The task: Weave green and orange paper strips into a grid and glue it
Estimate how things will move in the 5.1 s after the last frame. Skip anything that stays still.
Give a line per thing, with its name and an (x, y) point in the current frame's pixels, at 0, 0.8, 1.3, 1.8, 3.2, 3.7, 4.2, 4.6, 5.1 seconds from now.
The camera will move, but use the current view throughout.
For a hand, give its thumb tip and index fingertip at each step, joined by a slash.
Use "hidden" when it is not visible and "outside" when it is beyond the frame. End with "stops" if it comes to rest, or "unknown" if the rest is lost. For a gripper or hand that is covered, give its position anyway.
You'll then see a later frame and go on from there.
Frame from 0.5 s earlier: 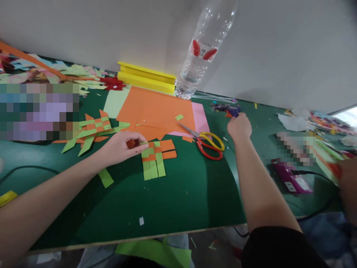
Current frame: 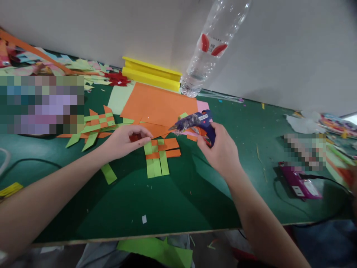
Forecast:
purple hot glue gun: (197, 122) (180, 139) (178, 140) (177, 141) (181, 138) (214, 119) (233, 120) (231, 114) (230, 117)
left hand: (151, 140)/(150, 141) (152, 137)/(149, 141) (152, 137)/(149, 141) (152, 137)/(149, 141) (152, 138)/(149, 141) (148, 131)/(148, 141) (147, 134)/(148, 141) (148, 133)/(147, 140) (150, 140)/(148, 140)
right hand: (199, 137)/(207, 125) (188, 152)/(192, 139) (189, 153)/(190, 140) (188, 153)/(188, 141) (187, 152)/(193, 137) (211, 135)/(225, 119) (230, 124)/(239, 129) (233, 117)/(238, 114) (213, 149)/(213, 143)

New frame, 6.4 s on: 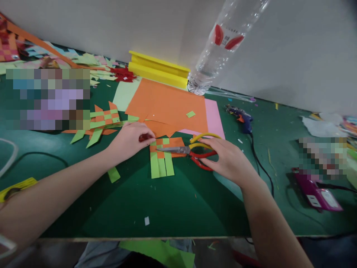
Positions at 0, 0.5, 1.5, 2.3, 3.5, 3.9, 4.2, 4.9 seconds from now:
red and yellow scissors: (193, 151) (190, 152) (193, 153) (190, 160) (209, 138) stops
left hand: (156, 140)/(152, 142) (155, 140)/(152, 142) (155, 140)/(152, 141) (155, 140)/(151, 141) (154, 138)/(151, 142) (158, 145)/(152, 139) (159, 154)/(151, 142) (159, 144)/(150, 139)
right hand: (202, 156)/(198, 142) (198, 158)/(193, 143) (199, 160)/(197, 146) (198, 166)/(193, 153) (214, 139)/(217, 134) (220, 137)/(219, 137) (216, 138)/(215, 136) (215, 139)/(214, 135)

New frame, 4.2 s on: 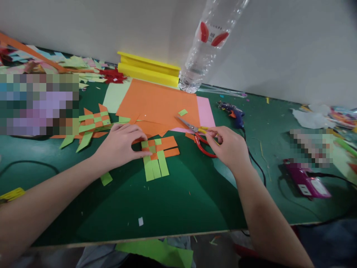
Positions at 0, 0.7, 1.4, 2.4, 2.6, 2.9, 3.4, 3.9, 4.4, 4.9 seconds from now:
green and orange woven paper grid: (156, 153) (155, 150) (154, 144) (161, 152) (162, 151) (162, 152) (161, 155) stops
left hand: (152, 153)/(144, 143) (150, 144)/(142, 140) (146, 136)/(143, 135) (136, 133)/(144, 132) (145, 140)/(151, 135) (150, 147)/(156, 140) (146, 146)/(151, 147) (146, 144)/(152, 142) (147, 144)/(152, 140) (163, 173)/(168, 174)

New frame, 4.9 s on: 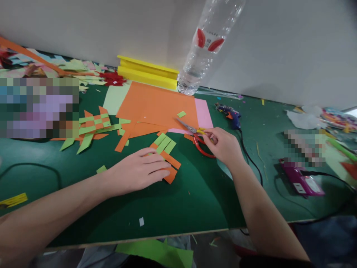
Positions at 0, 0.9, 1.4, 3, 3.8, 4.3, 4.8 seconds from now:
purple hot glue gun: (230, 114) (230, 114) (230, 114) (232, 113) (186, 132) (176, 141) (175, 142)
green and orange woven paper grid: (162, 156) (161, 154) (161, 154) (157, 157) stops
left hand: (163, 173)/(167, 174) (156, 164)/(171, 166) (159, 166)/(168, 168) (142, 152)/(144, 151) (142, 150)/(138, 153) (141, 146)/(138, 150) (142, 147)/(138, 150)
right hand: (204, 137)/(203, 133) (204, 137)/(203, 133) (204, 137)/(203, 134) (233, 115)/(236, 117) (191, 145)/(196, 130) (185, 153)/(188, 139) (186, 152)/(188, 140)

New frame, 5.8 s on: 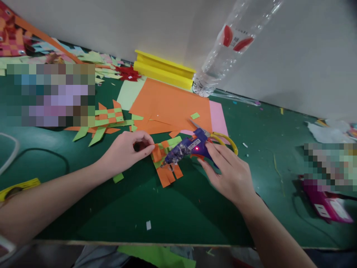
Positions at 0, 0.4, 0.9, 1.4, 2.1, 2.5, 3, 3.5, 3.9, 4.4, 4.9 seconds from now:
purple hot glue gun: (191, 147) (193, 147) (218, 133) (252, 118) (251, 123) stops
red and yellow scissors: (215, 138) (215, 138) (215, 138) (215, 138) (215, 138) (215, 138) (216, 141) (207, 156) (198, 161) (204, 166) (198, 162)
left hand: (154, 147)/(151, 150) (154, 147)/(151, 150) (154, 147)/(151, 150) (151, 147)/(154, 159) (153, 150)/(153, 158) (151, 146)/(150, 147) (154, 151)/(151, 150) stops
right hand: (202, 158)/(203, 145) (202, 159)/(205, 144) (215, 148)/(227, 129) (242, 131)/(261, 121) (245, 131)/(259, 127) (226, 133)/(230, 130) (219, 147)/(218, 137) (209, 150)/(207, 149) (198, 153)/(200, 154) (202, 158)/(204, 159) (198, 155)/(200, 156)

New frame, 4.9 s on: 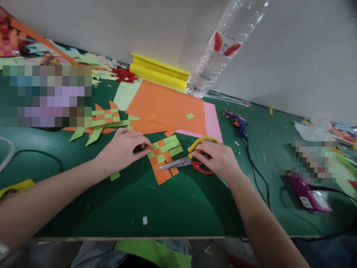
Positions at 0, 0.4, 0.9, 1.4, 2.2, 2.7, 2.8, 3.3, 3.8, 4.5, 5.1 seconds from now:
red and yellow scissors: (192, 159) (194, 157) (195, 160) (210, 138) (210, 143) (212, 143) (211, 143) (217, 150) (211, 144) (208, 157) (206, 160)
green and orange woven paper grid: (164, 156) (164, 156) (164, 156) (164, 156) (163, 156) (160, 152) (160, 152) (159, 152) stops
left hand: (150, 149)/(147, 150) (150, 149)/(147, 150) (150, 149)/(147, 150) (155, 155)/(151, 145) (153, 156)/(154, 143) (152, 151)/(152, 143) (154, 155)/(154, 143) (153, 157)/(153, 143) (150, 154)/(152, 141) stops
right hand: (192, 153)/(195, 154) (195, 150)/(197, 151) (195, 155)/(197, 156) (215, 135)/(214, 137) (216, 137)/(218, 142) (219, 139)/(219, 143) (218, 138)/(219, 143) (220, 136)/(221, 146) (213, 153)/(212, 141) (212, 163)/(206, 151) (210, 165)/(205, 155)

